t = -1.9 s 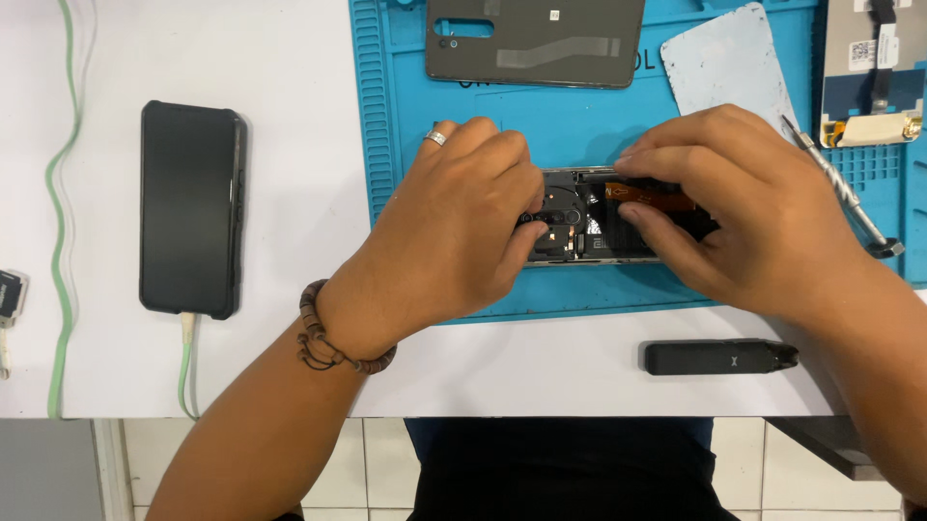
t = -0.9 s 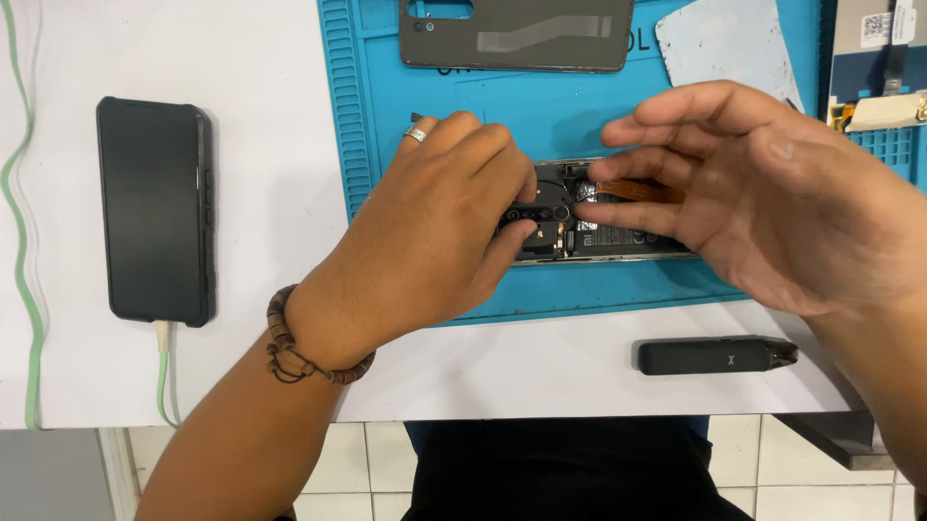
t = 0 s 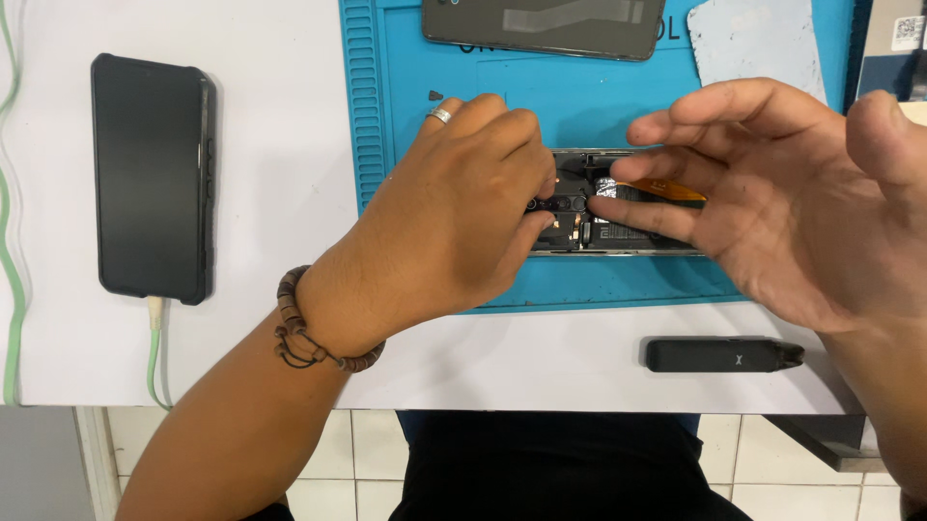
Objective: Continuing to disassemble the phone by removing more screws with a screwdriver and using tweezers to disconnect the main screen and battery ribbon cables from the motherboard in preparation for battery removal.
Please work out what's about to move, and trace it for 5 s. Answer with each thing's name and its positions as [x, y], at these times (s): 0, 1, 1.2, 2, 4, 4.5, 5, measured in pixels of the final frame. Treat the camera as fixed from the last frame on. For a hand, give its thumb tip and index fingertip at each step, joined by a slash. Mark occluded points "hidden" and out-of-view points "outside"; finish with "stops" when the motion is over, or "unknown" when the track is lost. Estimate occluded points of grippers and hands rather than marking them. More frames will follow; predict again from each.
opened smartphone with exposed battery: [611, 203] [617, 202] [613, 201] [609, 203] [590, 212] [588, 215] [621, 200]
black plastic motherboard cover: [559, 204] [558, 203] [554, 203] [555, 205] [541, 212] [535, 216] [552, 207]
left hand: [548, 220]/[533, 199] [561, 257]/[550, 163] [559, 258]/[545, 163] [552, 251]/[545, 165] [477, 225]/[522, 164] [474, 227]/[508, 176] [558, 261]/[559, 155]
right hand: [866, 106]/[683, 117] [847, 108]/[678, 123] [860, 115]/[691, 131] [750, 143]/[657, 135] unknown

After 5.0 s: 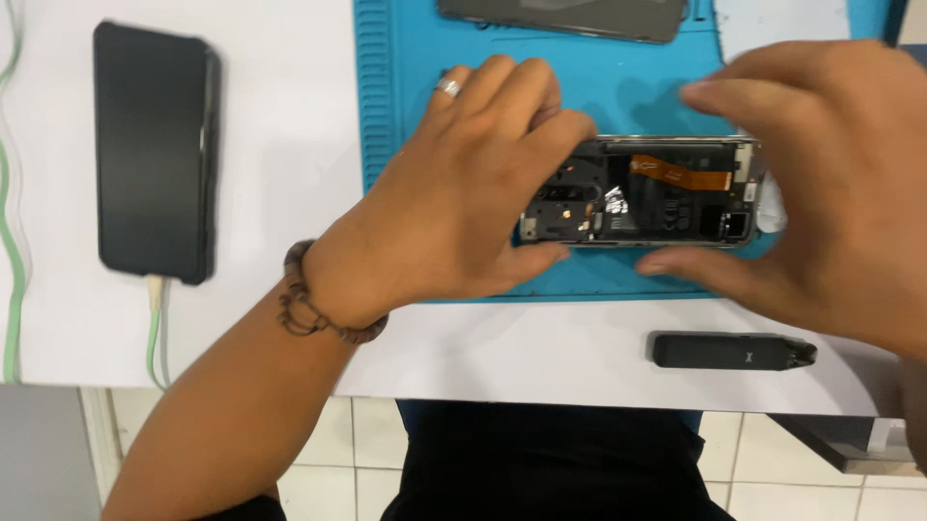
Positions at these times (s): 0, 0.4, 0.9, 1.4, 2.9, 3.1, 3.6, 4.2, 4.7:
black plastic motherboard cover: [565, 197] [583, 192] [602, 189] [589, 198] [597, 204] [601, 205] [599, 206] [596, 208] [587, 194]
left hand: [568, 253]/[575, 142] [598, 241]/[600, 139] [594, 208]/[603, 145] [571, 146]/[571, 162] [600, 153]/[599, 168] [600, 152]/[600, 171] [597, 151]/[601, 175] [602, 155]/[602, 167] [613, 185]/[612, 186]
right hand: [647, 276]/[696, 84] [610, 265]/[657, 122] [621, 260]/[651, 130] [620, 257]/[646, 126] [615, 259]/[631, 134] [613, 260]/[630, 136] [614, 259]/[632, 136] [612, 261]/[626, 174] [608, 251]/[644, 162]

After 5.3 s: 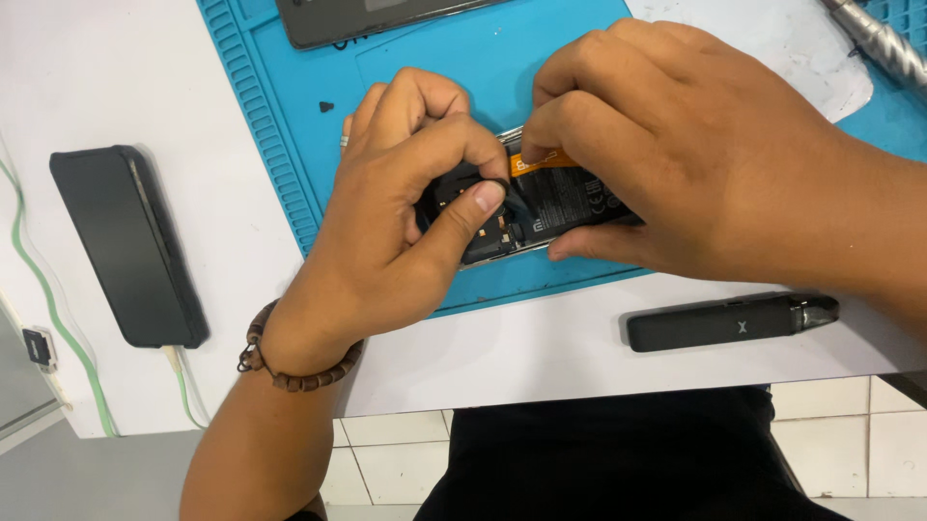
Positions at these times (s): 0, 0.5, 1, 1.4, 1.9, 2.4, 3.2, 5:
opened smartphone with exposed battery: [536, 191] [548, 178] [547, 179] [541, 181] [534, 175] [524, 178] [519, 184] [535, 178]
black plastic motherboard cover: [466, 205] [499, 200] [495, 197] [489, 197] [462, 189] [447, 191] [450, 206] [386, 219]
left hand: [495, 182]/[498, 184] [485, 190]/[520, 183] [481, 191]/[504, 199] [480, 192]/[507, 191] [454, 196]/[455, 141] [450, 200]/[446, 151] [426, 180]/[429, 171] [335, 151]/[350, 189]
right hand: [538, 244]/[547, 143] [564, 259]/[539, 158] [567, 262]/[559, 154] [565, 256]/[549, 145] [540, 244]/[540, 104] [542, 246]/[534, 106] [538, 245]/[527, 112] [542, 251]/[554, 106]

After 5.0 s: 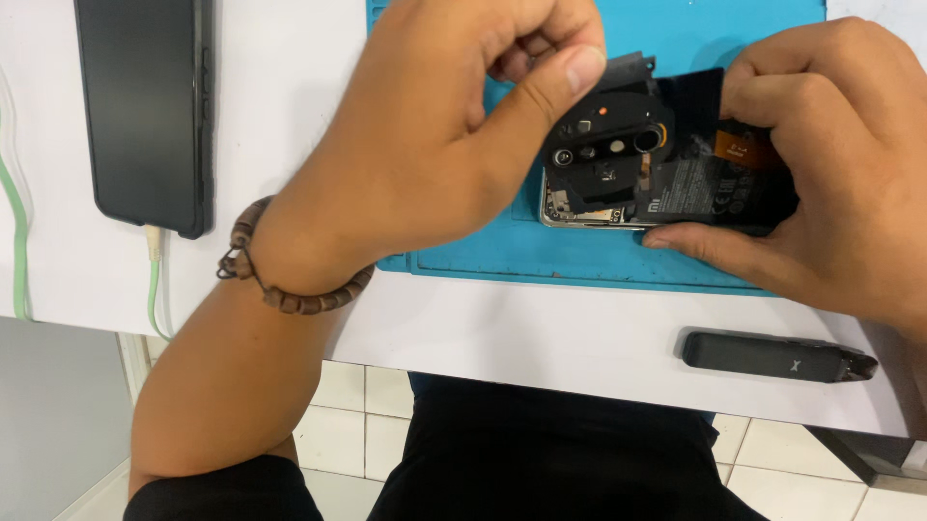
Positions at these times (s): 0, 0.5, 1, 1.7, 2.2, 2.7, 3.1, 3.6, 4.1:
opened smartphone with exposed battery: [672, 166] [673, 162] [677, 164] [681, 160] [810, 69] outside outside [808, 78] [819, 145]
black plastic motherboard cover: [608, 148] hidden hidden outside stops
right hand: [645, 242]/[729, 99] [647, 237]/[709, 90] [658, 236]/[721, 91] [663, 241]/[727, 72] [728, 178]/outside outside [899, 124]/[834, 35] [921, 120]/outside [910, 109]/outside

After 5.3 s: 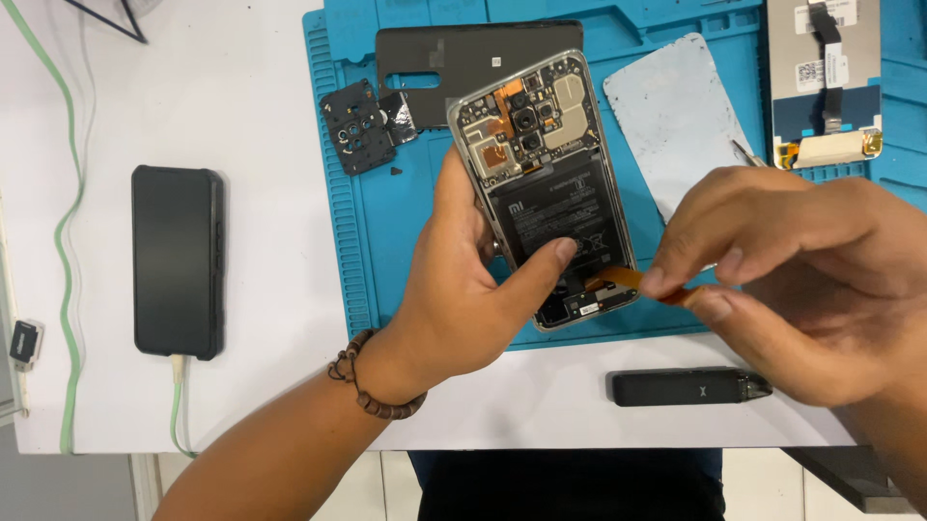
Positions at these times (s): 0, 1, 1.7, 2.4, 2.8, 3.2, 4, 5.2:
opened smartphone with exposed battery: [545, 191] [562, 185] [548, 160] [534, 160] [533, 160] [533, 160] [533, 158] [522, 155]
left hand: [569, 235]/[521, 121] [585, 275]/[476, 103] [550, 231]/[467, 100] [544, 230]/[453, 107] [542, 230]/[455, 108] [542, 229]/[454, 112] [543, 230]/[452, 111] [534, 228]/[441, 116]
right hand: [705, 288]/[728, 269] [626, 247]/[667, 133] [595, 253]/[596, 234] [587, 239]/[589, 238] [587, 237]/[586, 233] [581, 235]/[585, 236] [580, 231]/[591, 222] [576, 223]/[585, 230]

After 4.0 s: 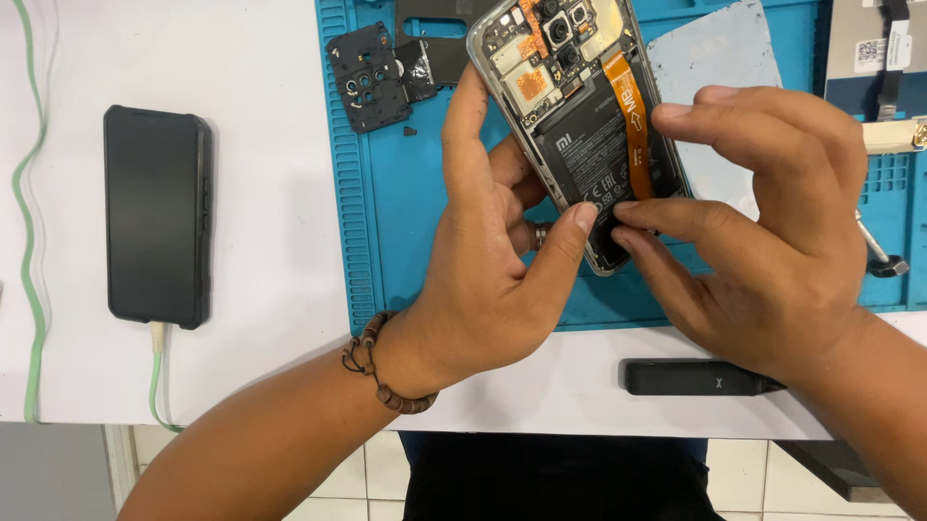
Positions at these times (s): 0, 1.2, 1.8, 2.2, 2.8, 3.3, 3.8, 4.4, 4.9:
opened smartphone with exposed battery: [579, 123] [567, 119] [554, 114] [555, 117] [543, 111] [553, 116] [546, 114] [557, 115] [565, 115]
left hand: [588, 205]/[491, 61] [580, 203]/[478, 66] [573, 199]/[464, 64] [575, 202]/[466, 74] [567, 195]/[455, 66] [576, 203]/[467, 71] [560, 187]/[444, 49] [566, 189]/[457, 49] [583, 196]/[466, 43]
right hand: [622, 210]/[634, 200] [617, 201]/[626, 209] [619, 213]/[642, 174] [625, 186]/[628, 201] [611, 203]/[634, 180] [627, 199]/[631, 206] [642, 215]/[650, 206] [651, 212]/[633, 224] [631, 228]/[615, 232]

